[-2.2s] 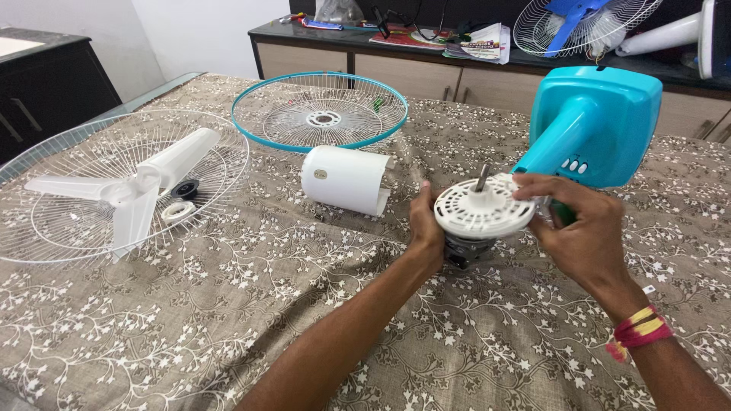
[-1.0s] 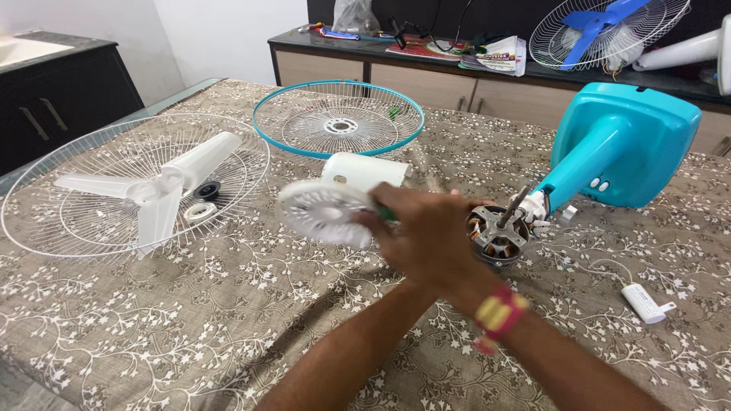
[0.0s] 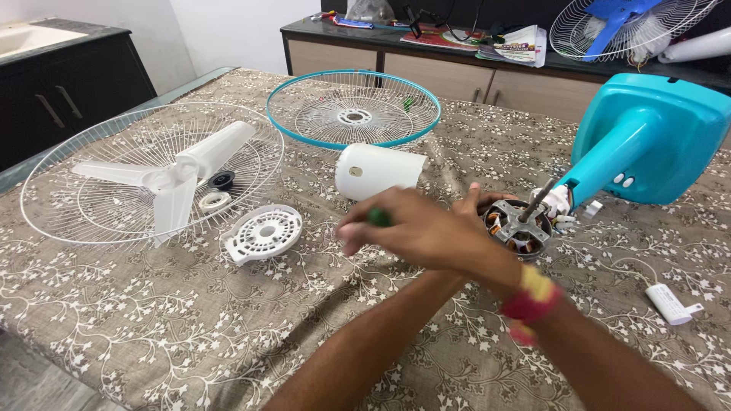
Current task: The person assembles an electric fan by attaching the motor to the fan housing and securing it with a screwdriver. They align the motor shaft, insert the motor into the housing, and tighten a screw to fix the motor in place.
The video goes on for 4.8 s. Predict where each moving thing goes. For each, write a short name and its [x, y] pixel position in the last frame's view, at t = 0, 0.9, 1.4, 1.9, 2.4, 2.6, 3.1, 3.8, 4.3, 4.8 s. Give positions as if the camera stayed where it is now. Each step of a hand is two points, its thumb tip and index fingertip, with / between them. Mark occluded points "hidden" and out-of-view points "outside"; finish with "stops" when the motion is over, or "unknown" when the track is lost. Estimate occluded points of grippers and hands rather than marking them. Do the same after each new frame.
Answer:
white round perforated motor cover: [265, 233] [264, 231] [269, 217] [282, 241] stops
green-handled screwdriver: [378, 217] [306, 224] [312, 185] [316, 189] [326, 214] [389, 222] [625, 248] [578, 237] [574, 238] [587, 236]
left hand: [474, 181]/[514, 197] [472, 182]/[513, 199] [467, 182]/[512, 199] [467, 183]/[509, 199] [470, 187]/[508, 201] [466, 191]/[502, 206] [469, 187]/[507, 203] [475, 180]/[506, 201] [546, 196]/[535, 191] [563, 279]/[530, 195]
right hand: [345, 235]/[346, 239] [307, 240]/[286, 221] [291, 196]/[292, 195] [293, 196]/[291, 189] [297, 233]/[288, 217] [352, 223]/[346, 210] [581, 212]/[603, 196] [530, 267]/[538, 199] [530, 263]/[543, 196] [540, 267]/[559, 190]

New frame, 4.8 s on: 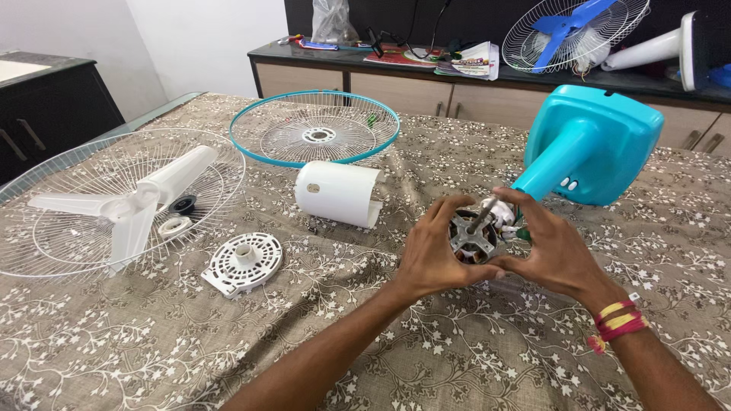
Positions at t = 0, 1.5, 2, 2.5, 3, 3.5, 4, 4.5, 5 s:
metal fan motor with shaft: [474, 236] [491, 285] [495, 287] [499, 293] [505, 290] [498, 291] [499, 288] [493, 252] [506, 236]
turquoise fan stand: [580, 146] [644, 181] [652, 191] [657, 195] [675, 220] [682, 224] [683, 222] [703, 214] [721, 219]
green-handled screwdriver: [523, 234] [583, 259] [583, 271] [606, 252] hidden hidden hidden hidden hidden
left hand: [503, 276]/[470, 200] [502, 321]/[518, 257] [498, 324]/[521, 268] [506, 340]/[526, 270] [515, 319]/[516, 253] [492, 272]/[460, 272] [507, 278]/[457, 275] [518, 270]/[466, 220] [514, 256]/[498, 197]
right hand: [484, 267]/[496, 193] [550, 266]/[544, 226] [553, 268]/[552, 229] [565, 272]/[553, 232] [578, 289]/[565, 237] [578, 285]/[552, 239] [580, 282]/[551, 240] [568, 246]/[568, 216] [557, 228]/[610, 210]

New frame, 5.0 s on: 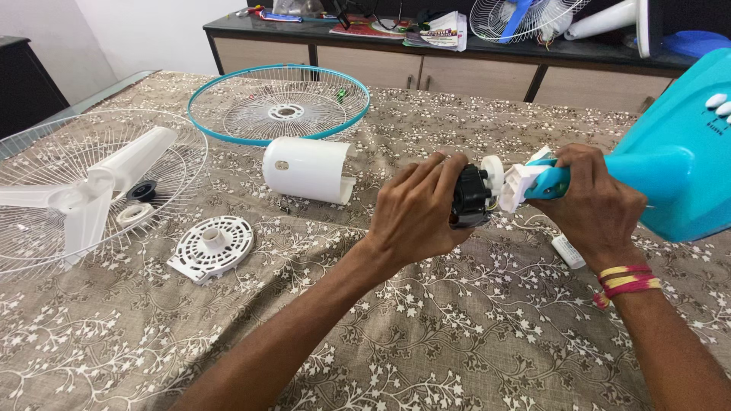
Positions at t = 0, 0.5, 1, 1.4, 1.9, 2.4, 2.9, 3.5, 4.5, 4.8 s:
metal fan motor with shaft: [468, 196] [455, 212] [454, 226] [457, 228] [459, 232] [454, 241] [458, 241] [452, 234] stops
turquoise fan stand: [665, 169] [658, 189] [659, 192] [666, 192] [677, 209] [669, 229] stops
green-handled screwdriver: hidden [544, 209] [546, 221] [551, 225] [565, 224] [570, 229] [536, 265] [531, 272] stops
left hand: [476, 216]/[459, 158] [463, 231]/[453, 192] [457, 252]/[447, 214] [452, 256]/[449, 216] [461, 273]/[467, 221] [459, 289]/[469, 229] [461, 289]/[482, 238] [480, 292]/[491, 267] [480, 286]/[485, 250] [479, 286]/[484, 250]
right hand: [518, 188]/[565, 166] [506, 211]/[547, 188] [526, 216]/[548, 202] [525, 221]/[550, 208] [550, 194]/[549, 211] [539, 232]/[534, 225] [562, 245]/[549, 258] [560, 269]/[549, 271] stops

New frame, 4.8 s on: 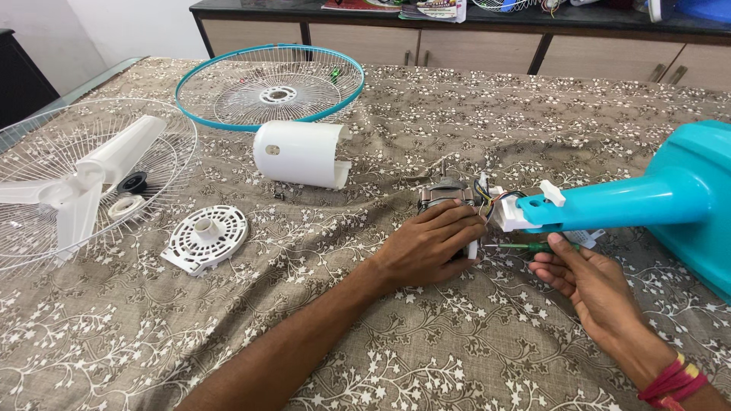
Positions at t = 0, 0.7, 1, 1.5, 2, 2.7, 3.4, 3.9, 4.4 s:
right hand: [558, 241]/[548, 250] [557, 243]/[548, 253] [552, 242]/[541, 251] [543, 252]/[540, 247] [540, 244]/[542, 263] [534, 266]/[533, 261] [535, 259]/[530, 246] [528, 260]/[541, 255] [533, 252]/[528, 247]

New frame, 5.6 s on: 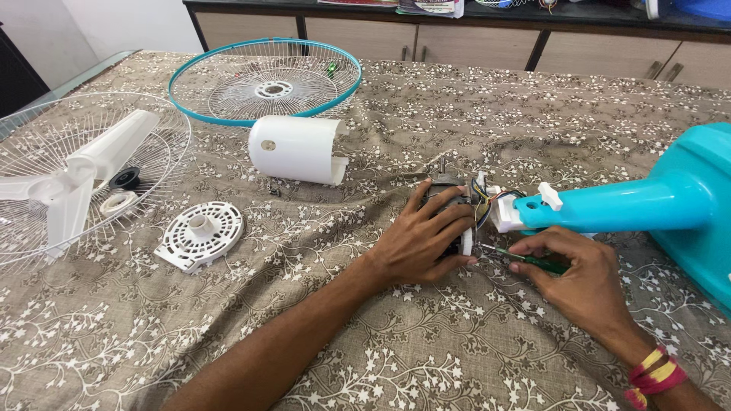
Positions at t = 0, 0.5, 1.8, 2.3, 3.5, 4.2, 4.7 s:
green-handled screwdriver: [530, 259] [522, 257] [514, 258] [512, 270] [509, 269] [510, 270] [508, 254]
right hand: [512, 268]/[513, 249] [510, 256]/[498, 240] [492, 258]/[492, 243] [483, 274]/[485, 262] [483, 273]/[483, 259] [480, 274]/[485, 260] [477, 253]/[477, 242]

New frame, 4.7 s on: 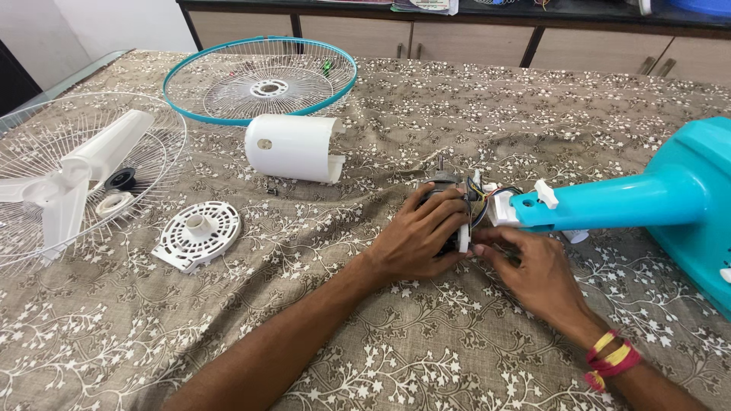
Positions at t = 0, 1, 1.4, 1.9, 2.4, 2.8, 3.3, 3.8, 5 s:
metal fan motor with shaft: [443, 211] [442, 209] [441, 208] [443, 212] [441, 211] [455, 209] [463, 205] [467, 207] [471, 216]
turquoise fan stand: [669, 198] [669, 198] [669, 198] [669, 198] [669, 198] [702, 200] [707, 196] [709, 196] [700, 198]
green-handled screwdriver: [509, 251] [522, 241] [521, 242] [517, 239] hidden hidden hidden hidden hidden
left hand: [466, 257]/[465, 217] [471, 253]/[464, 210] [471, 254]/[464, 210] [450, 203]/[418, 183] [465, 217]/[417, 212] [477, 225]/[429, 197] [490, 233]/[425, 174] [494, 224]/[429, 182] [462, 190]/[425, 189]
right hand: [478, 250]/[478, 240] [500, 226]/[499, 226] [499, 228]/[501, 228] [500, 243]/[508, 227] [489, 259]/[484, 216] [520, 238]/[498, 213] [522, 228]/[527, 197] [494, 248]/[506, 219] [529, 227]/[533, 214]

